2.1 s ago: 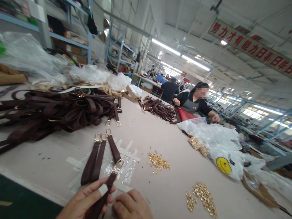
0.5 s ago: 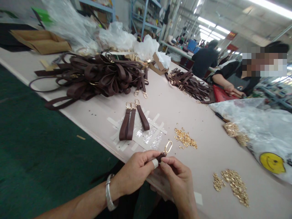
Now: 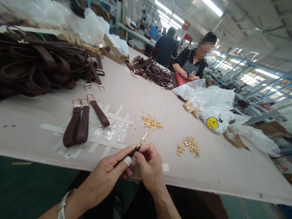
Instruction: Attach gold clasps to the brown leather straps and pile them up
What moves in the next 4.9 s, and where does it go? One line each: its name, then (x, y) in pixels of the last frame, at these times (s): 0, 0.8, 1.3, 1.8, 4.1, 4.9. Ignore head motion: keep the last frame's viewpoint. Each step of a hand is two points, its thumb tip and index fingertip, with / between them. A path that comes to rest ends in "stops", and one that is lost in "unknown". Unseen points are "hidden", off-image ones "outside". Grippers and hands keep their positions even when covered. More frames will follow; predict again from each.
brown leather strap with gold clasp: (72, 125) (72, 125) (72, 125) (72, 125) (72, 131) (69, 130)
left hand: (131, 159)/(137, 147) (137, 161)/(139, 154) (136, 162)/(139, 155) (134, 162)/(139, 156) (78, 116)/(75, 113) (78, 125)/(83, 120)
right hand: (136, 154)/(138, 154) (179, 153)/(175, 148) (173, 152)/(172, 148) (141, 158)/(142, 155) unknown

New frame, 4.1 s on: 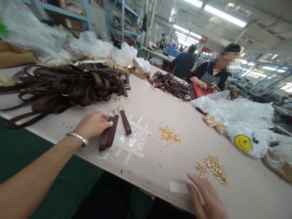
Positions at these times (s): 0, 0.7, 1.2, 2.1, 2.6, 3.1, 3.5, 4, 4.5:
brown leather strap with gold clasp: (105, 134) (107, 134) (146, 163) (147, 174) (148, 172) (150, 171) (157, 171) (158, 171) (157, 176)
left hand: (111, 123)/(108, 120) (113, 130)/(116, 127) (146, 169)/(155, 161) (148, 177)/(159, 168) unknown

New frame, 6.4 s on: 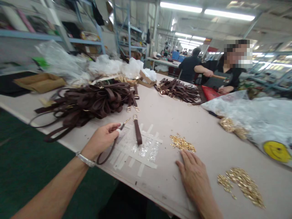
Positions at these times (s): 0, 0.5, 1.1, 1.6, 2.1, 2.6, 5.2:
brown leather strap with gold clasp: (113, 142) (143, 186) (160, 186) (163, 195) (165, 191) (171, 187) hidden
brown leather strap with gold clasp: (138, 131) (138, 131) (138, 131) (138, 131) (138, 131) (138, 131) (130, 132)
left hand: (120, 131)/(121, 126) (155, 174)/(163, 169) (162, 184)/(173, 173) (168, 191)/(173, 183) (176, 197)/(176, 186) (177, 196)/(179, 187) (137, 124)/(135, 119)
right hand: (178, 161)/(180, 152) (170, 176)/(170, 174) (168, 183)/(166, 183) (176, 188)/(180, 191) (239, 196)/(234, 190) (228, 195)/(226, 190) (220, 209)/(215, 197)

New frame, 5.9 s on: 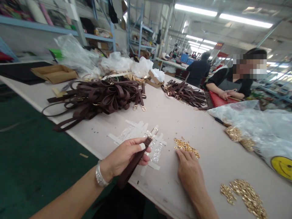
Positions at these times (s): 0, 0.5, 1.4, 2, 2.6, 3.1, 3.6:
brown leather strap with gold clasp: (136, 158) (141, 175) (159, 176) (166, 185) (157, 192) (167, 191) (172, 188)
left hand: (147, 148)/(152, 142) (153, 163)/(158, 156) (160, 181)/(169, 171) (165, 193)/(171, 180) (169, 187)/(169, 175) (174, 201)/(173, 191) (175, 198)/(177, 191)
right hand: (183, 159)/(176, 151) (180, 152)/(178, 154) (166, 179)/(163, 179) (170, 187)/(175, 189) (239, 207)/(234, 197) (237, 202)/(231, 193) (203, 203)/(204, 200)

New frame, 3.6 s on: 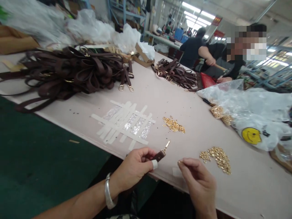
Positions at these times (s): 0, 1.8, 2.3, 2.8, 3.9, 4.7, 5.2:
brown leather strap with gold clasp: (123, 78) (123, 78) (122, 78) (121, 79) (127, 119) (138, 112) (138, 112)
brown leather strap with gold clasp: (128, 78) (128, 78) (128, 78) (126, 78) (133, 117) (139, 112) (139, 112)
brown leather strap with gold clasp: hidden hidden hidden hidden (121, 93) (122, 96) (112, 142)

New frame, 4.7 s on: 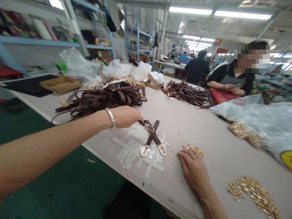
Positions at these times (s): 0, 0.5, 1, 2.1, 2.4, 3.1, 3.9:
brown leather strap with gold clasp: (139, 120) (133, 169) (166, 175) (175, 184) (169, 180) (175, 184) (174, 183)
left hand: (134, 120)/(138, 124) (144, 164)/(149, 160) (168, 184)/(173, 174) (175, 192)/(182, 177) (170, 177)/(173, 171) (178, 191)/(179, 187) (177, 190)/(179, 186)
right hand: (181, 158)/(178, 155) (188, 159)/(186, 159) (184, 176)/(181, 179) (181, 185)/(183, 187) (239, 202)/(236, 196) (240, 198)/(233, 194) (231, 199)/(227, 197)

